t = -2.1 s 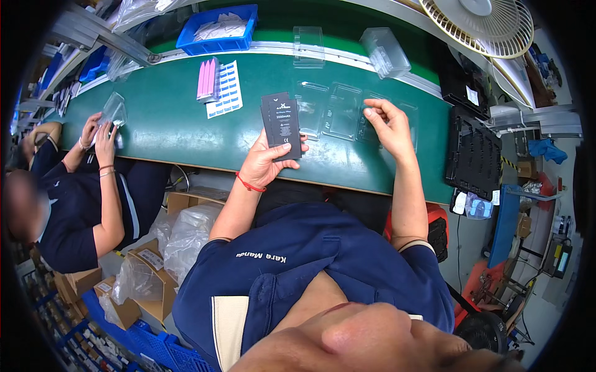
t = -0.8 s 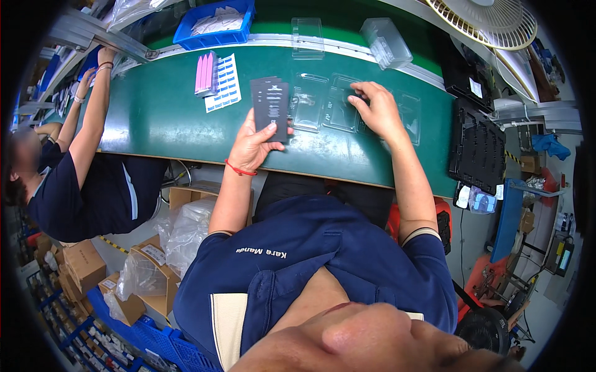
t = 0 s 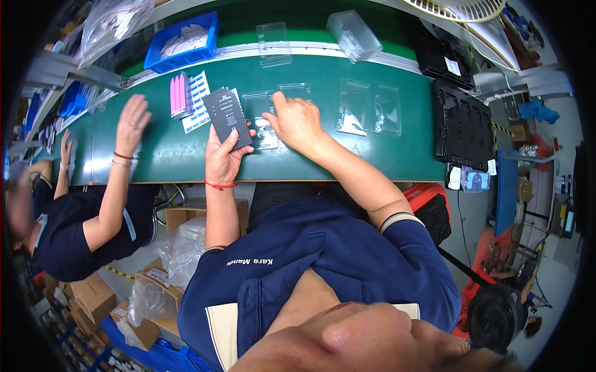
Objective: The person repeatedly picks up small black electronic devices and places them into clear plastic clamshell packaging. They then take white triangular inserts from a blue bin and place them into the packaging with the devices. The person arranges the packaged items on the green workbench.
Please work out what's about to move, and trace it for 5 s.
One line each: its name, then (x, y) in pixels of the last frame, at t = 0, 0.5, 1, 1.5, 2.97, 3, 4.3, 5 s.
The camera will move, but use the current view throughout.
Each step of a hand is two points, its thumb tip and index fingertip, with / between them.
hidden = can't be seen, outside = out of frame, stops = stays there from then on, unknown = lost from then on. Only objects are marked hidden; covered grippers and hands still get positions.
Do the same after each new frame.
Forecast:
clear plastic clamshell tray: (353, 106) (362, 109) (367, 94) (364, 94) (333, 98) stops
clear plastic clamshell tray: (387, 110) (388, 122) (417, 158) (368, 131) (363, 116) stops
black phone battery: (228, 119) (232, 116) (211, 119) (213, 118) (255, 118) stops
left hand: (234, 132)/(230, 114) (239, 128)/(234, 111) (220, 130)/(214, 113) (221, 128)/(215, 111) (228, 145)/(223, 128) (228, 145)/(222, 128) (241, 135)/(225, 124) (241, 135)/(225, 124)
right hand: (268, 115)/(280, 105) (382, 107)/(381, 103) (420, 130)/(418, 117) (375, 116)/(369, 100) (252, 114)/(258, 92) (251, 113)/(258, 91) (264, 129)/(259, 125) (271, 145)/(264, 134)

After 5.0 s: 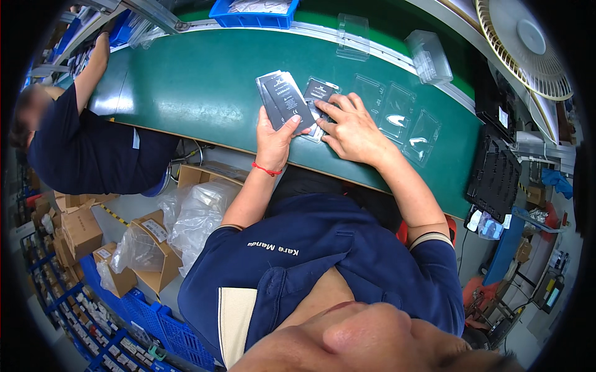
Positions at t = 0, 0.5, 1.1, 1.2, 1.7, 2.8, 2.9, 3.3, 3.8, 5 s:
black phone battery: (289, 102) (345, 111) (357, 102) (358, 101) (298, 83) stops
black phone battery: hidden (319, 105) (336, 117) (336, 116) (409, 103) (336, 90) stops
black phone battery: hidden hidden hidden hidden (373, 120) (422, 141) (422, 141) (374, 94) stops
left hand: (298, 115)/(283, 99) (332, 126)/(323, 107) (340, 132)/(339, 114) (342, 133)/(339, 114) (368, 132)/(369, 120) (400, 164)/(407, 132) (401, 164)/(406, 132) (382, 148)/(383, 112) (310, 83)/(297, 60) outside
right hand: (325, 135)/(321, 122) (350, 108)/(350, 78) (361, 103)/(371, 82) (364, 99)/(376, 77) (411, 100)/(419, 84) (415, 135)/(427, 121) (413, 134)/(428, 120) (385, 147)/(400, 116) (348, 130)/(348, 96) unknown

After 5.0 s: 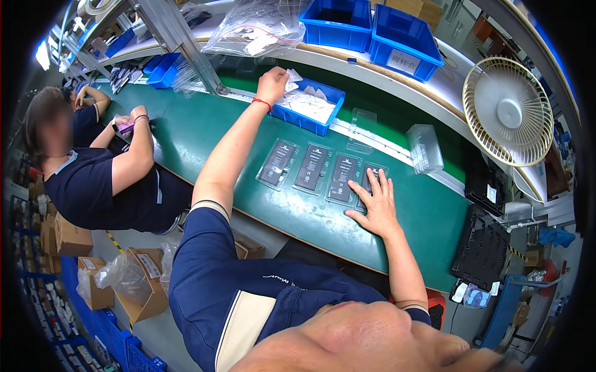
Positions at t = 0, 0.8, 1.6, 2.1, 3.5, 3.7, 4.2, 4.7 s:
clear plastic clamshell tray: (277, 164) (277, 164) (277, 164) (277, 164) (277, 164) (277, 164) (261, 162) hidden
clear plastic clamshell tray: (313, 167) (313, 167) (313, 167) (313, 167) (313, 167) (313, 167) (289, 156) hidden
clear plastic clamshell tray: (344, 179) (344, 179) (344, 179) (344, 179) (344, 179) (344, 179) (312, 170) hidden
clear plastic clamshell tray: (372, 184) (372, 184) (372, 184) (372, 184) (372, 184) (372, 184) (342, 185) (225, 133)
black phone battery: (277, 163) (277, 163) (277, 163) (277, 163) (277, 163) (277, 163) (261, 161) hidden
black phone battery: (311, 166) (311, 166) (311, 166) (311, 166) (311, 166) (311, 166) (289, 154) hidden
black phone battery: (343, 179) (343, 179) (343, 179) (343, 179) (343, 179) (343, 179) (313, 168) hidden
black phone battery: (372, 181) (372, 181) (372, 181) (372, 181) (372, 181) (372, 181) (342, 184) (225, 133)
white triangular insert: hidden hidden (280, 162) (277, 165) (277, 165) (277, 165) (261, 163) hidden
white triangular insert: hidden hidden (336, 167) (338, 176) (341, 177) (341, 177) (311, 170) hidden
white triangular insert: hidden hidden hidden hidden (363, 155) (378, 178) (343, 180) (224, 127)
left hand: (288, 75)/(286, 74) (300, 144)/(300, 141) (279, 163)/(282, 153) (283, 129)/(290, 119) (349, 151)/(350, 142) (349, 172)/(346, 156) (326, 181)/(299, 148) (215, 130)/(201, 111)

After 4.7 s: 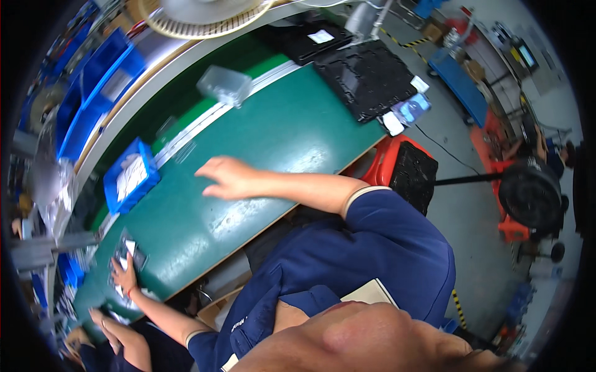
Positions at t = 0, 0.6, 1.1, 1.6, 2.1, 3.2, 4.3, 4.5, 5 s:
black plastic battery tray: (365, 78) (372, 76) (396, 43) (421, 174) (414, 179) (408, 179) (412, 171) stops
left hand: (129, 256)/(111, 258) (130, 228)/(111, 223) (163, 198)/(151, 190) (156, 197)/(143, 190) (154, 196)/(142, 191) (151, 201)/(141, 199) (233, 147)/(227, 139) (236, 157)/(231, 151) (230, 157)/(227, 153)
right hand: (207, 192)/(199, 174) (338, 85)/(339, 83) (411, 55)/(410, 56) (415, 207)/(414, 202) (409, 213)/(407, 209) (381, 203)/(382, 197) (297, 129)/(302, 120) (221, 102)/(232, 59) (232, 81)/(230, 70)

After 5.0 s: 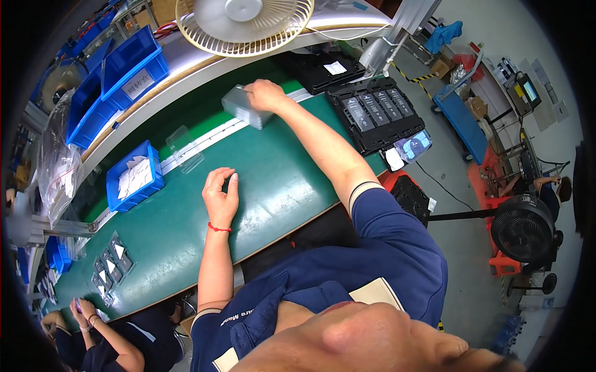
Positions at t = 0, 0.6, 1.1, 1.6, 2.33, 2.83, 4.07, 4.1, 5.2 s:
clear plastic clamshell tray: hidden (235, 91) (241, 167) (258, 163) (294, 152) (294, 152) (294, 152) (294, 152) (309, 132)
clear plastic clamshell tray: hidden hidden hidden (245, 173) (285, 160) stops
clear plastic clamshell tray: (184, 149) (184, 149) (184, 149) (184, 149) (181, 145) (208, 161) (200, 235) (208, 240) (227, 201)
left hand: (234, 175)/(232, 171) (231, 173)/(231, 171) (235, 172)/(237, 168) (235, 173)/(239, 173) (189, 175)/(184, 171) (230, 182)/(228, 174) (188, 236)/(193, 223) (193, 232)/(203, 218) (200, 210)/(201, 207)
right hand: (244, 101)/(243, 90) (246, 104)/(245, 76) (245, 181)/(244, 146) (258, 172)/(261, 145) (177, 164)/(187, 135) (219, 145)/(216, 151) (226, 224)/(193, 220) (229, 229)/(191, 233) (307, 146)/(318, 122)

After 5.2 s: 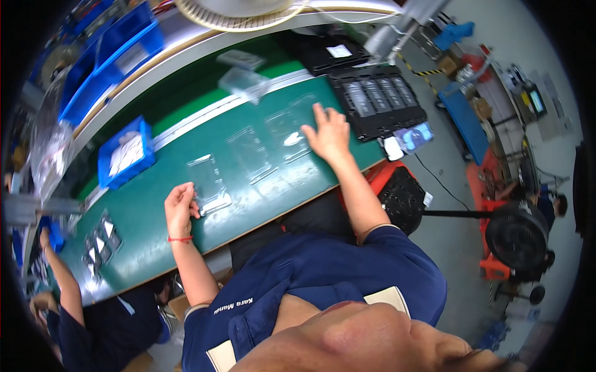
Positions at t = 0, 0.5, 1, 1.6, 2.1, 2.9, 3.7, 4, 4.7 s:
clear plastic clamshell tray: (308, 113) (310, 125) stops
black phone battery: hidden hidden hidden hidden hidden hidden (246, 167) (221, 168) (216, 177)
black phone battery: hidden hidden hidden hidden hidden hidden (217, 192) (197, 209) (199, 208)
stack of black phone batteries: hidden (400, 89) (401, 89) (389, 91) (376, 98) (366, 97) (216, 194) (197, 211) (198, 209)
left hand: (191, 187)/(192, 184) (193, 183)/(192, 181) (192, 184)/(193, 183) (193, 184)/(194, 184) (196, 183)/(197, 183) (205, 178)/(206, 178) (227, 204)/(225, 183) (197, 215)/(202, 199) (201, 214)/(200, 196)
right hand: (305, 128)/(319, 104) (400, 86)/(410, 89) (398, 85)/(409, 85) (381, 89)/(397, 86) (366, 94)/(387, 90) (356, 96)/(372, 79) (235, 156)/(228, 147) (216, 161)/(221, 144) (209, 173)/(213, 150)

